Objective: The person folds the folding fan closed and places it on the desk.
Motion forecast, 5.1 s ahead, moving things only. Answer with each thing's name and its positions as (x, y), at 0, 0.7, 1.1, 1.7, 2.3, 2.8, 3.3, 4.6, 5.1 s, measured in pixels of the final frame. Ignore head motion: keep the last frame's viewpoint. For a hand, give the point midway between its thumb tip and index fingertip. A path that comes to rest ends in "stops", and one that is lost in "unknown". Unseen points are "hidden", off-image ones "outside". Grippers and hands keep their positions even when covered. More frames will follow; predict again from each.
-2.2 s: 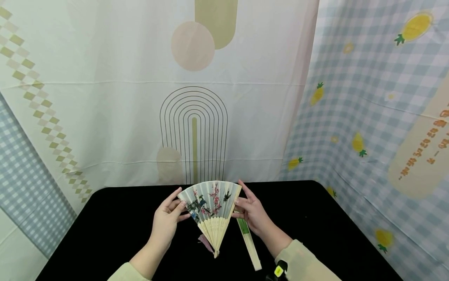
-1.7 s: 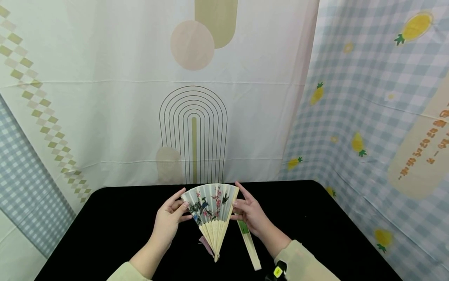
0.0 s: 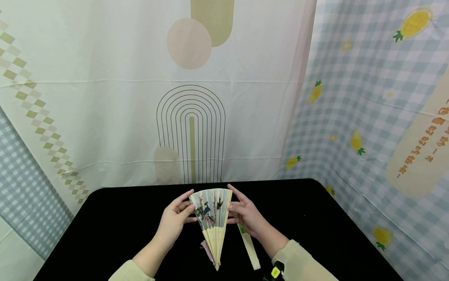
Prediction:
left hand: (196, 197) (198, 198) (199, 199) (201, 200) (202, 200) (203, 201) (205, 201) (203, 200) (199, 196)
right hand: (230, 195) (227, 196) (227, 197) (225, 197) (223, 199) (222, 200) (220, 201) (216, 206) (214, 211)

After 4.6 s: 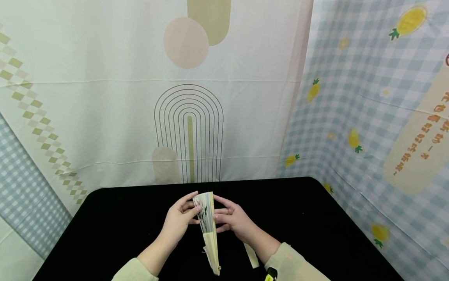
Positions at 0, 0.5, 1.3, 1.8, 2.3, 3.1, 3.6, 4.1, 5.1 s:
floral folding fan with pink tassel: (208, 229) (206, 226) (203, 221) stops
left hand: (202, 199) (197, 195) (190, 192) stops
right hand: (214, 205) (212, 211) (209, 222) (208, 224) (207, 225) (206, 225) (207, 224) (209, 228) (209, 230)

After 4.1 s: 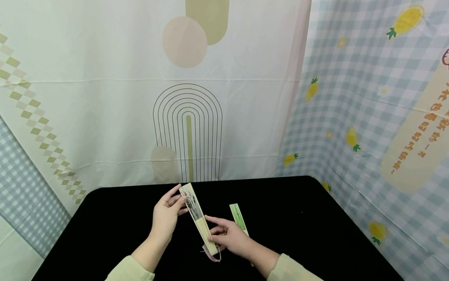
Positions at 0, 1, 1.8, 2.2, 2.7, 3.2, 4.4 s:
floral folding fan with pink tassel: (200, 219) (201, 220) (202, 221) (202, 221) (203, 221) (204, 224) (204, 234)
left hand: (186, 190) (188, 190) (189, 191) (190, 191) (191, 193) (192, 195) (194, 209)
right hand: (208, 227) (208, 229) (209, 228) (209, 228) (210, 229) (211, 231) (211, 239)

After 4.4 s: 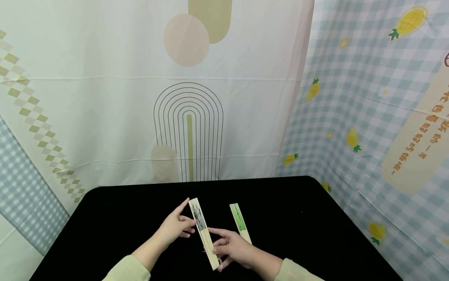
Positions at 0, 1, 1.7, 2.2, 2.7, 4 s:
left hand: (194, 209) (193, 219) stops

